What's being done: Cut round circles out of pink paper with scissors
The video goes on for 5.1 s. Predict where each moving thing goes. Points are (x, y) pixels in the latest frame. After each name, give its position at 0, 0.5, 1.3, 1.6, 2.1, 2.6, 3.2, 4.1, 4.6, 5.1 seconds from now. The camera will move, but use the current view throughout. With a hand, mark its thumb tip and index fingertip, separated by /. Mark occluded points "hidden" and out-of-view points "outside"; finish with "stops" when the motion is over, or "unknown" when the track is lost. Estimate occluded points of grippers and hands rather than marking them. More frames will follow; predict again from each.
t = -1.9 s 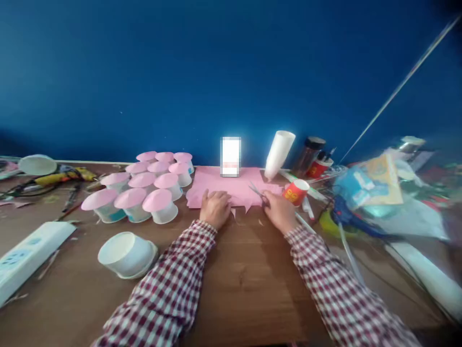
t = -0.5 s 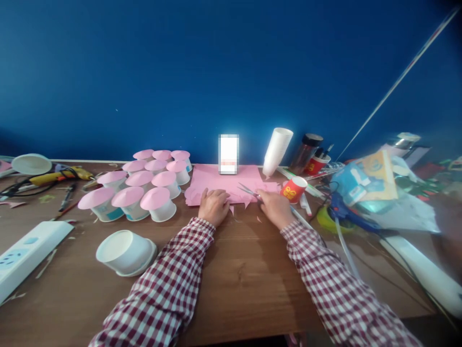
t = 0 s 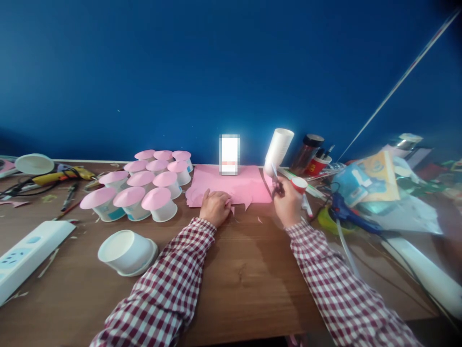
black-handled scissors: (277, 183) (287, 188) (260, 195) (271, 187) (268, 184) (260, 188) (265, 176) (265, 188) (258, 191) (262, 191)
small pink paper piece: hidden hidden (249, 198) (249, 198) (249, 198) (249, 198) (249, 184) (225, 183) (234, 191) (239, 190)
left hand: (229, 202)/(232, 199) (229, 201)/(232, 198) (236, 207)/(234, 200) (237, 209)/(236, 203) (239, 204)/(241, 204) (241, 212)/(243, 213) (243, 201)/(234, 180) (215, 185)/(214, 181) (231, 192)/(229, 189) (236, 193)/(235, 193)
right hand: (277, 188)/(274, 177) (280, 185)/(283, 177) (263, 204)/(260, 192) (272, 192)/(271, 183) (270, 194)/(267, 185) (265, 197)/(261, 189) (255, 178)/(257, 169) (269, 195)/(267, 191) (250, 193)/(252, 185) (254, 191)/(257, 184)

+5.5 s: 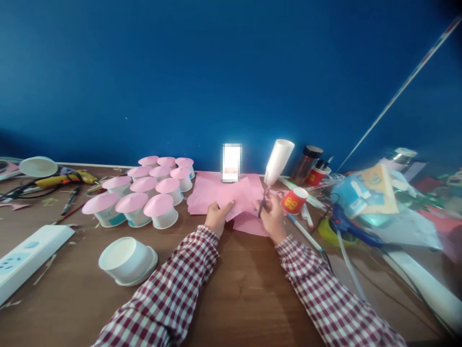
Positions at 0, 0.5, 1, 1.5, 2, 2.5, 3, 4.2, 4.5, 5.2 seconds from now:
black-handled scissors: (262, 202) (247, 211) (244, 212) (244, 213) (244, 212) (245, 212) (244, 211) (248, 211) stops
small pink paper piece: (240, 198) (225, 190) (225, 189) (227, 190) (227, 192) stops
left hand: (236, 199)/(234, 199) (225, 195)/(223, 195) (228, 196)/(225, 195) (232, 197)/(230, 197) stops
right hand: (256, 201)/(260, 193) (241, 217)/(240, 204) (238, 218)/(235, 212) (238, 219)/(236, 215) (237, 219)/(235, 214) (238, 218)/(236, 213) stops

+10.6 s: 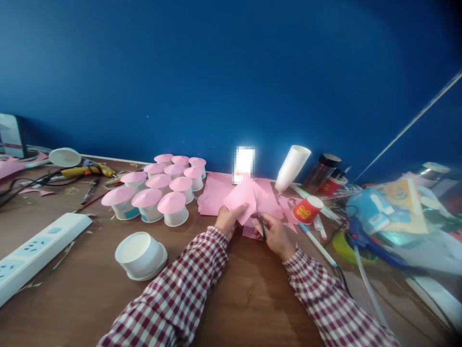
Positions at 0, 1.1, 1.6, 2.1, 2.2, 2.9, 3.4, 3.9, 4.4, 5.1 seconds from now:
right hand: (252, 221)/(250, 217) (253, 220)/(251, 218) (254, 220)/(250, 217) (254, 220)/(251, 219) (254, 220)/(251, 218) (254, 220)/(251, 217) (254, 220)/(251, 218) (254, 219)/(251, 218) (253, 221)/(251, 219) (257, 218)/(258, 222)

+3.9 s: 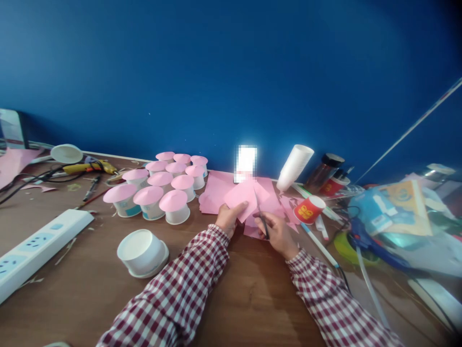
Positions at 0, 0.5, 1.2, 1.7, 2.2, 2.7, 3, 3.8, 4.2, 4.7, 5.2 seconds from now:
black-handled scissors: (262, 217) (261, 216) (266, 214) (266, 214) (266, 214) (266, 213) (267, 213) (268, 213) (268, 213) (272, 211) (273, 209)
small pink paper piece: (242, 199) (241, 198) (248, 204) stops
left hand: (250, 202)/(246, 199) (249, 201)/(245, 198) (256, 209)/(253, 205) (256, 209)/(254, 205) (254, 209)/(252, 205) (253, 208)/(251, 203) (254, 209)/(252, 204) (254, 209)/(252, 204) (255, 210)/(254, 203) (257, 215)/(258, 207) (254, 210)/(254, 206)
right hand: (256, 218)/(253, 218) (255, 220)/(253, 219) (259, 217)/(260, 221) (259, 216)/(261, 222) (259, 216)/(258, 215) (260, 216)/(259, 219) (262, 214)/(262, 222) (266, 214)/(264, 222) (268, 213)/(263, 218) (270, 211)/(265, 218) (268, 209)/(266, 207)

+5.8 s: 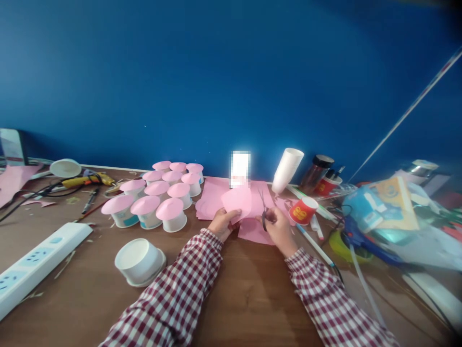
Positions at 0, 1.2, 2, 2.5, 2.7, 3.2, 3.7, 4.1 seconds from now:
black-handled scissors: (266, 210) (260, 214) (255, 216) (255, 217) (256, 217) stops
right hand: (258, 215)/(267, 219) (253, 219)/(257, 209) (250, 222)/(247, 216) (249, 222)/(247, 217) (250, 222)/(248, 216) (251, 221)/(248, 215) (251, 223)/(249, 215) (253, 222)/(257, 216)

